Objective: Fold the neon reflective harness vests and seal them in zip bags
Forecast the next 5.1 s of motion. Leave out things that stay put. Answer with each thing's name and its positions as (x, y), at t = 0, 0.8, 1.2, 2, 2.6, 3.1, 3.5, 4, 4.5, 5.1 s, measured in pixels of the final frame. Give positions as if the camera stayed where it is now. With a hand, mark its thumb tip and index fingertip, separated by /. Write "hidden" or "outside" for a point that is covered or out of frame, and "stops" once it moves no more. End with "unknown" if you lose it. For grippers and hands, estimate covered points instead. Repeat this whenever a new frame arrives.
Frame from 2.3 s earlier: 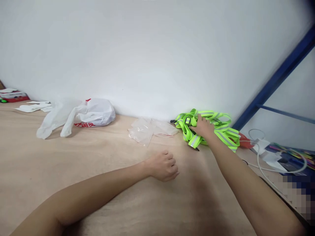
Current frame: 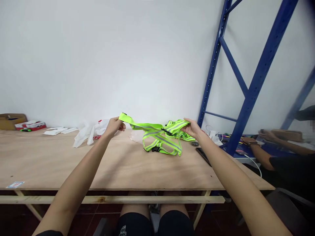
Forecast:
neon reflective harness vest: (158, 136) (148, 163) (147, 170) (138, 159) (138, 160) (136, 159) (137, 158) (139, 157) (137, 158) (137, 160)
left hand: (124, 120)/(125, 121) (117, 143)/(118, 140) (140, 181)/(143, 170) (93, 161)/(94, 152) (134, 184)/(138, 170) (124, 175)/(127, 164) (134, 166)/(137, 156) (139, 178)/(140, 169) (138, 173)/(138, 168) (162, 181)/(160, 169)
right hand: (183, 121)/(182, 120) (173, 163)/(173, 169) (162, 154)/(158, 153) (187, 159)/(181, 160) (185, 156)/(183, 150) (183, 161)/(181, 154) (187, 149)/(183, 148) (196, 144)/(186, 145) (192, 152)/(191, 159) (170, 173)/(165, 165)

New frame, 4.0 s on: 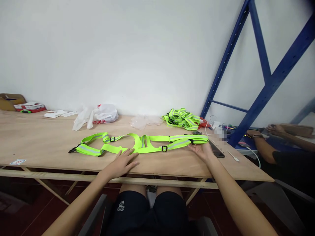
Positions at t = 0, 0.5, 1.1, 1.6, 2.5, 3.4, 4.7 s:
left hand: (137, 163)/(139, 155) (137, 159)/(137, 153) (161, 167)/(159, 156) (162, 170)/(159, 159) (163, 173)/(160, 159) (177, 179)/(176, 162) (180, 178)/(177, 162)
right hand: (199, 134)/(188, 134) (194, 142)/(192, 148) (169, 161)/(165, 152) (171, 161)/(166, 148) (180, 149)/(183, 153) (185, 161)/(187, 156) (200, 150)/(200, 138)

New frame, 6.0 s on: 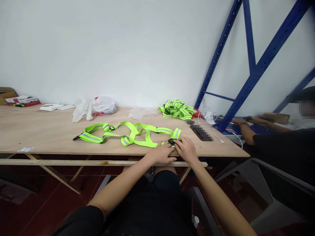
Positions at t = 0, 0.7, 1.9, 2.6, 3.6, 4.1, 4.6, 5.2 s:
neon reflective harness vest: (133, 134) (134, 134) (134, 134) (133, 135) (139, 135) (141, 135) (144, 133) (140, 134)
left hand: (177, 159)/(177, 149) (169, 134)/(173, 127) (164, 128)/(167, 120) (113, 137)/(118, 128) (131, 135)/(134, 135) (136, 137)/(139, 136) unknown
right hand: (176, 142)/(174, 141) (187, 142)/(185, 139) (177, 148)/(174, 145) (153, 150)/(150, 145) (162, 148)/(163, 147) (153, 150)/(152, 142) (145, 156)/(146, 145) (146, 156)/(144, 145)

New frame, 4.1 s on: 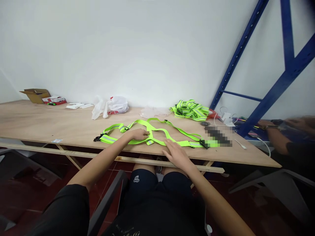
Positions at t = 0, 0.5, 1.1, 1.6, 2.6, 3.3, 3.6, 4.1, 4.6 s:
neon reflective harness vest: (153, 134) (156, 133) (152, 134) (153, 133) (160, 136) stops
right hand: (165, 150)/(164, 142) (157, 156)/(158, 145) (158, 156)/(156, 145) (158, 156)/(154, 145) (202, 149)/(199, 141) (198, 155)/(194, 148) (196, 144)/(195, 138) (182, 140)/(182, 133) (180, 139)/(179, 132)

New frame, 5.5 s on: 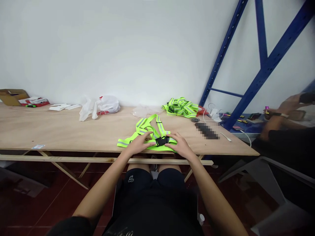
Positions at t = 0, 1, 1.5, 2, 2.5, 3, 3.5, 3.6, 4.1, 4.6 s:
left hand: (155, 144)/(155, 133) (133, 141)/(134, 135) (132, 139)/(133, 133) (131, 134)/(131, 128) (127, 142)/(129, 137) (128, 149)/(130, 143) (146, 133)/(149, 126) (144, 132)/(146, 125) (131, 120)/(131, 119) (132, 126)/(131, 126)
right hand: (166, 144)/(165, 135) (182, 148)/(181, 141) (178, 153)/(175, 142) (187, 134)/(185, 129) (187, 146)/(185, 138) (190, 151)/(187, 144) (173, 153)/(169, 143) (171, 155)/(167, 145) stops

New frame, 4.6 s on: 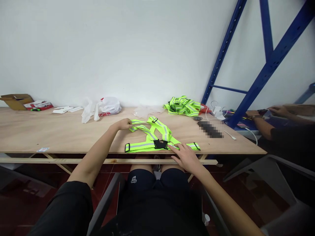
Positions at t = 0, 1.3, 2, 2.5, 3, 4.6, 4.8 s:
left hand: (133, 127)/(133, 126) (128, 120)/(131, 120) (139, 128)/(140, 124) (133, 125)/(136, 122) (133, 121)/(134, 121) (150, 117)/(147, 114) (153, 122)/(151, 115)

